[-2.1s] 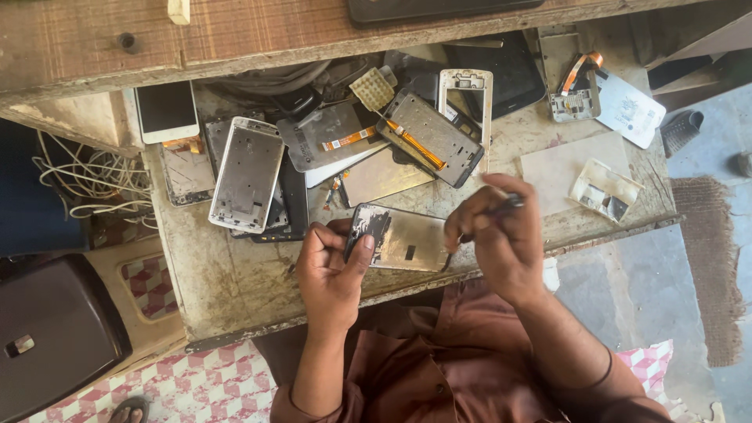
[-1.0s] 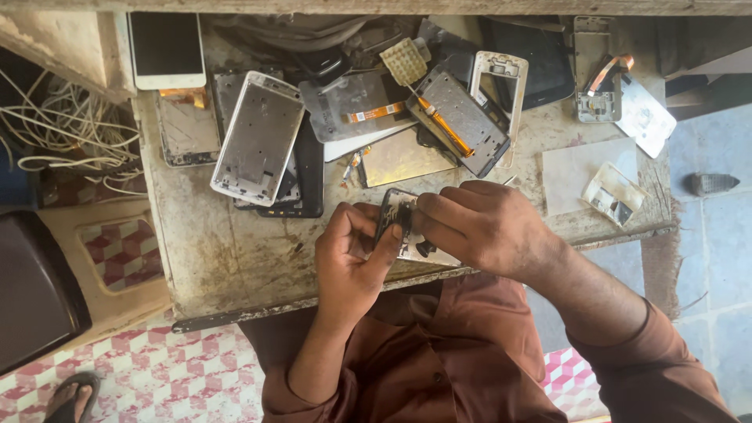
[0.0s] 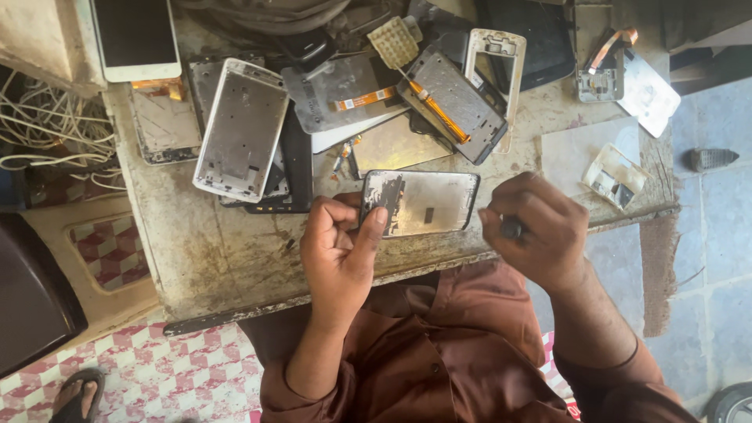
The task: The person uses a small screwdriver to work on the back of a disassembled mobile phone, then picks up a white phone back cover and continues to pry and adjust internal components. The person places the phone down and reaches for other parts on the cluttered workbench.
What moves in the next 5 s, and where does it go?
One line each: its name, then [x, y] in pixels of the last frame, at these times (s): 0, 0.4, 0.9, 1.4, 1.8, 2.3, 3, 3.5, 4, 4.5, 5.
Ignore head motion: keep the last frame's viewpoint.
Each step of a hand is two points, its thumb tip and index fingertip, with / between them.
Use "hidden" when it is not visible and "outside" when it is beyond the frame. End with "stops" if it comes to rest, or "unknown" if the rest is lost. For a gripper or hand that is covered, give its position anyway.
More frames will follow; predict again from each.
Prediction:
dark-rimmed phone chassis with metal plate: [418, 203] [409, 199] [416, 215] [415, 218] [420, 222] [420, 233] [420, 241] [421, 239] stops
pink and black screwdriver: [510, 228] [593, 216] [525, 213] [459, 225] [465, 185] [456, 198] [457, 205] [461, 202] [460, 193] [466, 198] [467, 196]
left hand: [379, 217]/[358, 226] [378, 219]/[343, 212] [391, 241]/[358, 197] [396, 247]/[361, 201] [404, 270]/[372, 206] [402, 278]/[382, 229] [409, 283]/[388, 236] [409, 282]/[392, 237] [409, 281]/[392, 233] stops
right hand: [487, 202]/[497, 209] [632, 193]/[575, 180] [549, 213]/[511, 208] [432, 237]/[443, 208] [447, 195]/[511, 128] [441, 202]/[487, 164] [424, 220]/[492, 178] [426, 220]/[480, 184] [430, 218]/[481, 167] [432, 221]/[476, 174] [435, 221]/[494, 166]

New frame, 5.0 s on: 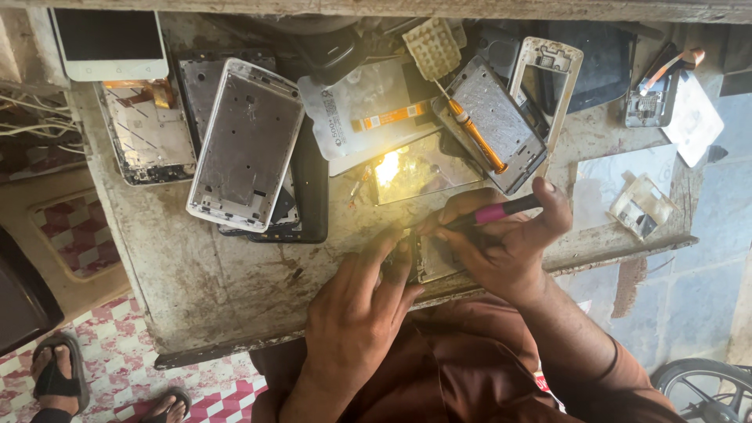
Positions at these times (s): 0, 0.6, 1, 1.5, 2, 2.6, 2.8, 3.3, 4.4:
right hand: [445, 232]/[525, 192] [440, 233]/[513, 208] [442, 233]/[512, 210] [455, 223]/[536, 190] [446, 231]/[518, 208] [441, 228]/[512, 202] [444, 229]/[510, 194] [446, 231]/[523, 190] [445, 230]/[516, 196]

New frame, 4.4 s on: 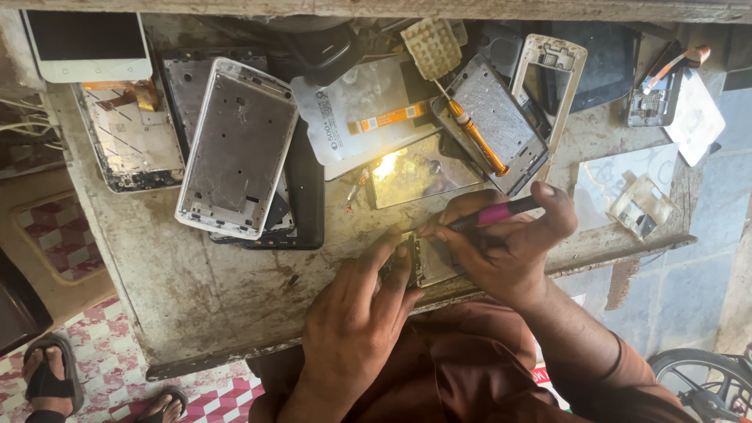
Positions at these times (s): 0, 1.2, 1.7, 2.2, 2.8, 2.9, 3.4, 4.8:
dark-rimmed phone chassis with metal plate: [437, 257] [438, 256] [438, 256] [432, 247] [434, 206] [430, 203] [417, 227] [429, 239]
pink and black screwdriver: [491, 214] [495, 215] [490, 217] [477, 208] [446, 152] [440, 154] [469, 182] [473, 195]
left hand: [415, 295]/[403, 252] [418, 294]/[403, 250] [420, 295]/[403, 252] [414, 288]/[404, 241] [419, 243]/[407, 212] [418, 241]/[405, 209] [403, 267]/[389, 240] [408, 281]/[391, 241]
right hand: [443, 230]/[516, 197] [450, 235]/[525, 193] [445, 233]/[516, 198] [435, 217]/[503, 189] [411, 131]/[409, 141] [406, 124]/[398, 138] [415, 202]/[434, 186] [429, 207]/[499, 171]

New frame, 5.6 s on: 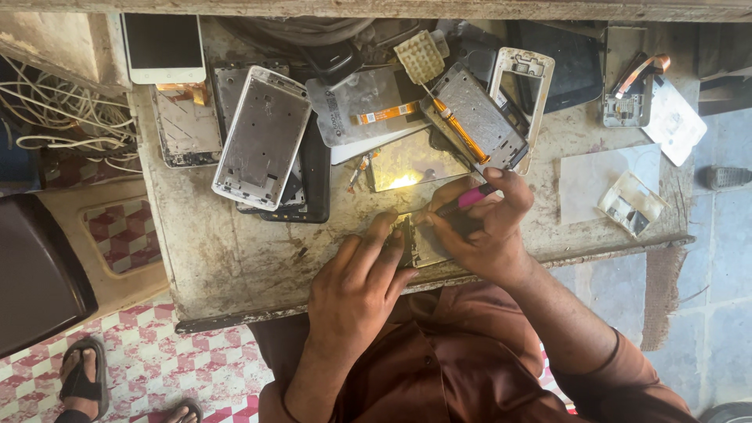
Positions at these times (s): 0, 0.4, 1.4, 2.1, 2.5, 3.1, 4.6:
right hand: [434, 215]/[484, 179] [434, 213]/[494, 167] [441, 214]/[497, 170] [437, 219]/[489, 185] [438, 215]/[491, 176] [442, 215]/[499, 172] [430, 220]/[475, 195]

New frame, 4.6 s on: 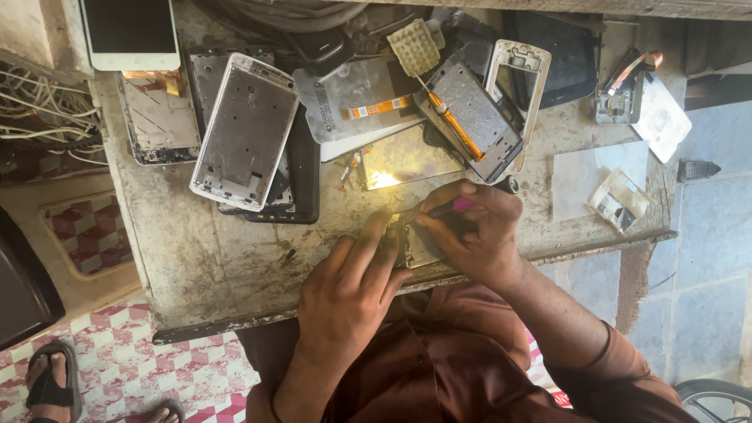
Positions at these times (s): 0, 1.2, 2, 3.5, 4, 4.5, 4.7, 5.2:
right hand: [420, 216]/[468, 191] [422, 211]/[463, 179] [417, 223]/[452, 194] [424, 210]/[464, 183] [419, 211]/[455, 185] [421, 212]/[458, 184] [418, 214]/[456, 191] [415, 216]/[450, 197]

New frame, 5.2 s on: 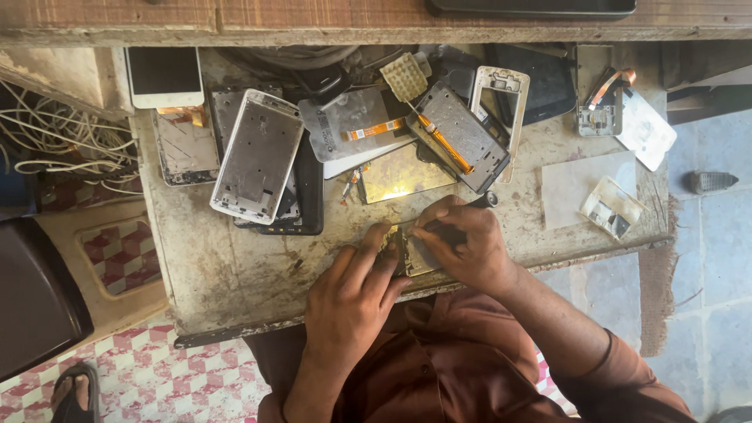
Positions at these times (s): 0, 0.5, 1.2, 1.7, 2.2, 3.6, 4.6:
pink and black screwdriver: [450, 217] [448, 216] [498, 186] [603, 255] [646, 263] [671, 174] [690, 164]
white phone panel with orange flex cable: [645, 129] [645, 129] [645, 129] [645, 129] [645, 129] [651, 127] [672, 105]
left hand: [408, 287]/[391, 252] [406, 285]/[391, 253] [402, 278]/[389, 244] [412, 298]/[409, 267] outside [362, 267]/[361, 258] [348, 256]/[344, 252]
right hand: [417, 231]/[448, 211] [416, 231]/[446, 211] [458, 205]/[536, 150] [548, 256]/[685, 231] [581, 259]/[713, 247] [643, 160]/[654, 143] [666, 140]/[693, 154]

